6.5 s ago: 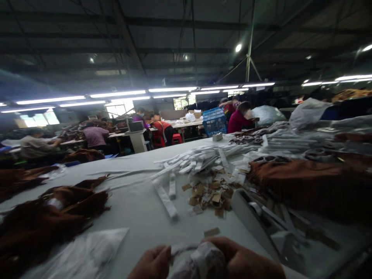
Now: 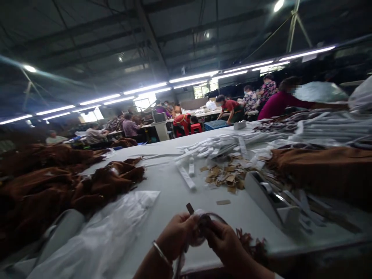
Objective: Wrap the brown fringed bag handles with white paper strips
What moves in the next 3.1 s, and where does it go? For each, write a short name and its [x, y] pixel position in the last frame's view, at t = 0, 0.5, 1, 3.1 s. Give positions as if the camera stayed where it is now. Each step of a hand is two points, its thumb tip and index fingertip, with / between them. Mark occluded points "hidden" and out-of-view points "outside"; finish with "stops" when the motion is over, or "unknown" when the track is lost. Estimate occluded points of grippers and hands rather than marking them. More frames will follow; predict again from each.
brown fringed bag: [230, 248] [234, 271] [235, 278] [251, 252]
coiled paper-wrapped shoulder strap: [198, 228] [201, 238] [207, 240] [213, 232]
left hand: [200, 211]/[201, 224] [208, 228]/[208, 242] [214, 238]/[215, 249] [216, 229]/[215, 239]
right hand: [203, 230]/[201, 232] [203, 225]/[204, 231] [206, 228]/[204, 222] [303, 219]/[305, 229]

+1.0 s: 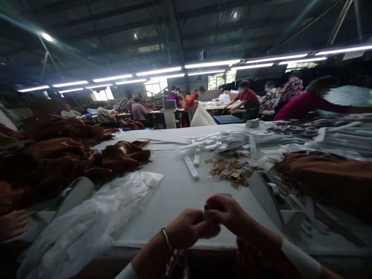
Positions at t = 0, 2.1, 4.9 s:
brown fringed bag: [232, 262] [249, 242] [246, 245]
coiled paper-wrapped shoulder strap: [208, 225] [215, 219] [214, 218]
left hand: [217, 225]/[215, 234] [219, 217]/[215, 226] [216, 215]/[209, 221]
right hand: [208, 214]/[206, 209] [305, 223]/[305, 233] [210, 219]/[211, 227]

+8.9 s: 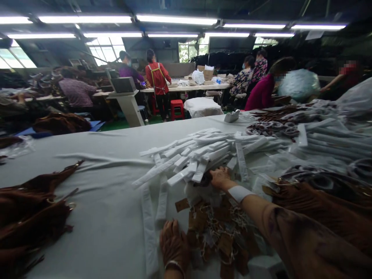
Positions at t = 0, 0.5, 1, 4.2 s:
small rolled strap: [205, 179] [183, 190] [182, 199] [182, 199]
left hand: [178, 233]/[176, 222] [180, 235]/[176, 222] [167, 247]/[170, 237] [168, 241]/[170, 233]
right hand: [212, 179]/[210, 177] [183, 196]/[183, 191] [187, 177]/[184, 174] [226, 171]/[223, 161]

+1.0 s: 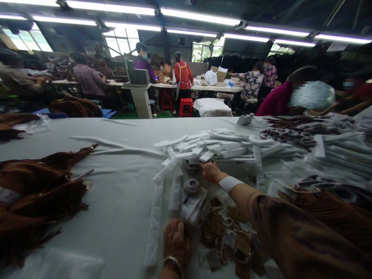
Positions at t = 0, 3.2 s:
right hand: [203, 172]/[199, 169] [240, 171]/[237, 161]

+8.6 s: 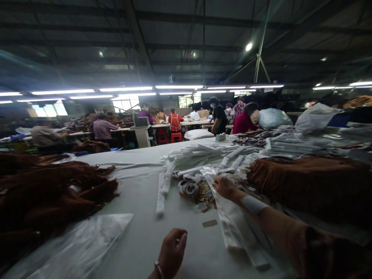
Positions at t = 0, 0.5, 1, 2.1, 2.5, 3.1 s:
white paper strip: [224, 200] [197, 239] outside hidden hidden outside
left hand: [187, 234]/[189, 237] [194, 223]/[197, 224] [170, 267]/[179, 262] unknown
right hand: [213, 185]/[215, 187] [201, 233]/[201, 227] outside unknown

